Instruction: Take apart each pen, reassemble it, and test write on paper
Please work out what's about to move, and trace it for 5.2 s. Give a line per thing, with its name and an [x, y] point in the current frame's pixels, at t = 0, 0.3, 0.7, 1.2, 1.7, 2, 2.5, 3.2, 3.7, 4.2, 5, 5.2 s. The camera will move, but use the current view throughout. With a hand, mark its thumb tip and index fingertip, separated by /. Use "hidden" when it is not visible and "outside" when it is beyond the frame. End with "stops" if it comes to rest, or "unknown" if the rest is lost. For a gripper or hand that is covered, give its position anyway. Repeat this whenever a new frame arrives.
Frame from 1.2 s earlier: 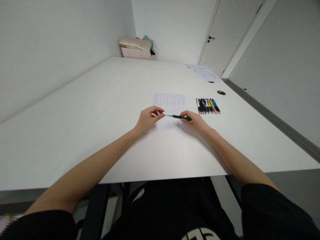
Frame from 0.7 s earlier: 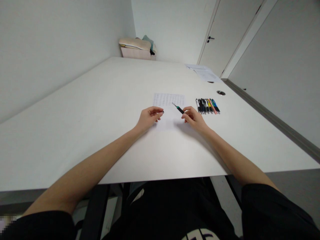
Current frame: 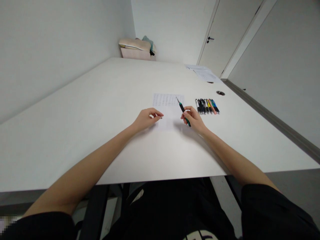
green pen barrel: [185, 115] [185, 115] [185, 115] [180, 118] [177, 120] [177, 120] [180, 118] [185, 116] [186, 116] [186, 117] [181, 118] [179, 119]
black rubber pen grip: [182, 108] [182, 108] [182, 108] [174, 117] [172, 119] [172, 119] [175, 118] [180, 116] [181, 116] [181, 116] [176, 117] [173, 118]
thin ink refill: [178, 100] [177, 100] [177, 101] [167, 115] [166, 119] [166, 119] [167, 119] [171, 115] [172, 115] [172, 116] [167, 117] [164, 118]
silver pen tip cone: [162, 117] [155, 122] [153, 124] hidden hidden hidden hidden [152, 125] stops
small metal pen spring: hidden hidden hidden hidden [163, 119] [163, 119] [162, 118] [159, 114] [160, 126] [160, 127] stops
left hand: [161, 118]/[163, 117] [153, 124]/[155, 123] [150, 127]/[155, 124] [162, 121]/[163, 114] [165, 122]/[165, 121] [163, 120]/[163, 120] [161, 119]/[161, 119] [158, 115]/[160, 114] [157, 127]/[159, 127] [157, 127]/[159, 128] [161, 120]/[165, 116] [163, 122]/[166, 118]
right hand: [183, 112]/[184, 111] [184, 112]/[184, 111] [183, 112]/[184, 111] [180, 120]/[178, 118] [178, 122]/[175, 120] [179, 121]/[177, 119] [182, 121]/[179, 119] [186, 119]/[184, 116] [186, 119]/[184, 116] [186, 119]/[184, 117] [182, 120]/[180, 118] [180, 121]/[178, 119]

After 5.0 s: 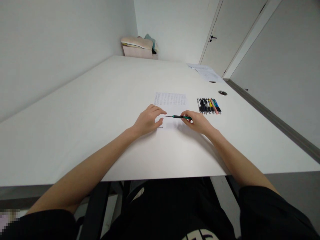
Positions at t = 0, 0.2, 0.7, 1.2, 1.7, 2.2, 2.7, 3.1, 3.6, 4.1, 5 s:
green pen barrel: [182, 117] [180, 118] [180, 118] [183, 116] [186, 115] [190, 112] [188, 113] [188, 114] [184, 116] [177, 120] [178, 119]
black rubber pen grip: [177, 117] [174, 117] [175, 117] [178, 116] [181, 114] [185, 111] [183, 112] [182, 113] [179, 115] [171, 120] [170, 118]
thin ink refill: [168, 116] [166, 117] [167, 117] [168, 116] [164, 113] [163, 112] [172, 126] stops
left hand: [162, 119]/[166, 115] [164, 121]/[167, 117] [163, 121]/[165, 119] [161, 117]/[163, 117] [157, 113]/[159, 114] [157, 113]/[158, 114] [168, 126]/[169, 127] [168, 126]/[167, 128] [168, 122]/[169, 120] [171, 122]/[171, 119] [169, 120]/[170, 118]
right hand: [183, 120]/[181, 118] [181, 120]/[179, 118] [182, 120]/[179, 118] [184, 119]/[182, 117] [187, 117]/[185, 115] [191, 115]/[189, 112] [189, 116]/[187, 113] [188, 116]/[186, 113] [185, 118]/[183, 116] [179, 122]/[177, 120] [180, 120]/[178, 119]

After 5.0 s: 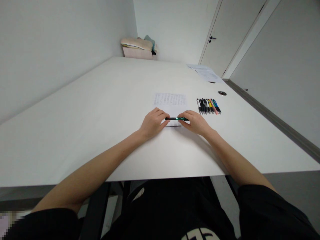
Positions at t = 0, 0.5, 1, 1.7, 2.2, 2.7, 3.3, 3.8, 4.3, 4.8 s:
green pen barrel: [178, 119] [178, 119] [180, 118] [182, 117] [183, 116] [185, 114] [189, 111] [188, 112] [191, 112] [199, 126]
black rubber pen grip: [170, 119] [170, 119] [169, 118] [168, 117] [166, 117] [171, 122] [190, 129] stops
left hand: [169, 120]/[169, 119] [168, 120]/[169, 119] [167, 120]/[167, 118] [166, 119]/[166, 117] [164, 118]/[165, 117] [170, 123]/[170, 122] [190, 129]/[187, 129] [188, 130]/[186, 128] [156, 115]/[155, 117] [145, 115]/[145, 117]
right hand: [180, 121]/[178, 119] [180, 121]/[178, 119] [182, 120]/[179, 119] [184, 119]/[181, 117] [186, 118]/[183, 117] [188, 116]/[186, 115] [191, 114]/[189, 112] [191, 114]/[189, 113] [194, 115]/[193, 113] [199, 127]/[198, 126]

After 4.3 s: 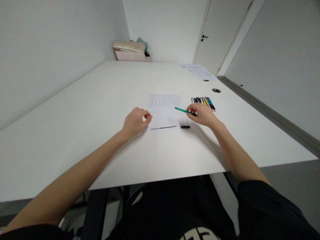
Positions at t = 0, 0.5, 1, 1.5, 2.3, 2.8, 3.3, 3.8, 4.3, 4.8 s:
green pen barrel: [186, 111] [195, 125] [195, 126] [194, 126] [194, 126] [194, 126] [194, 126] [195, 120] [187, 113] [187, 112]
left hand: [151, 117]/[150, 119] [140, 118]/[140, 119] [140, 118]/[140, 119] [140, 118]/[140, 119] [140, 117]/[139, 119] [139, 117]/[139, 119] [140, 117]/[139, 119] [140, 117]/[139, 119] [155, 123]/[155, 124] [185, 128]/[183, 127]
right hand: [189, 114]/[188, 113] [195, 126]/[194, 124] [194, 127]/[193, 125] [193, 115]/[197, 117] [194, 117]/[199, 116] [190, 120]/[191, 121] [195, 127]/[194, 125] [195, 123]/[194, 121] [190, 115]/[187, 114] [189, 114]/[187, 113]

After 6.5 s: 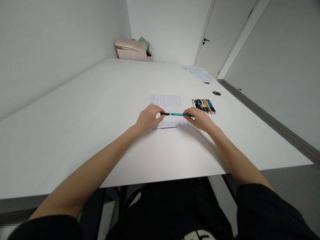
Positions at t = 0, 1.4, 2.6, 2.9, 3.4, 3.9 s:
black rubber pen grip: [165, 114] [170, 118] [177, 114] stops
left hand: [163, 115]/[164, 114] [168, 119]/[169, 118] [163, 121]/[163, 121] [165, 127]/[165, 128] stops

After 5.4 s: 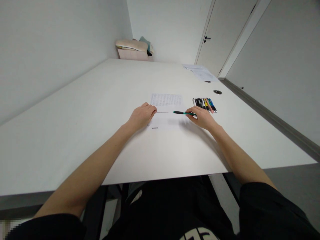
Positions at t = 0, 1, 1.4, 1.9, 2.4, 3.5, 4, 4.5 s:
green pen barrel: [185, 113] [181, 116] [179, 117] stops
black rubber pen grip: [179, 113] [175, 115] [173, 116] [172, 117] [173, 117] [174, 116] [172, 117] [172, 117]
thin ink refill: [160, 112] [165, 115] stops
left hand: [156, 111]/[155, 113] [160, 115]/[160, 116] [162, 116]/[161, 117] [164, 118]/[163, 118] [163, 117]/[163, 116] [159, 117]/[160, 117] [162, 118]/[163, 118] [162, 118]/[163, 118]
right hand: [188, 115]/[186, 114] [184, 118]/[182, 116] [182, 119]/[181, 118] [182, 119]/[180, 118] [182, 119]/[180, 118] [184, 118]/[182, 117] [182, 119]/[180, 118] [182, 119]/[180, 118]

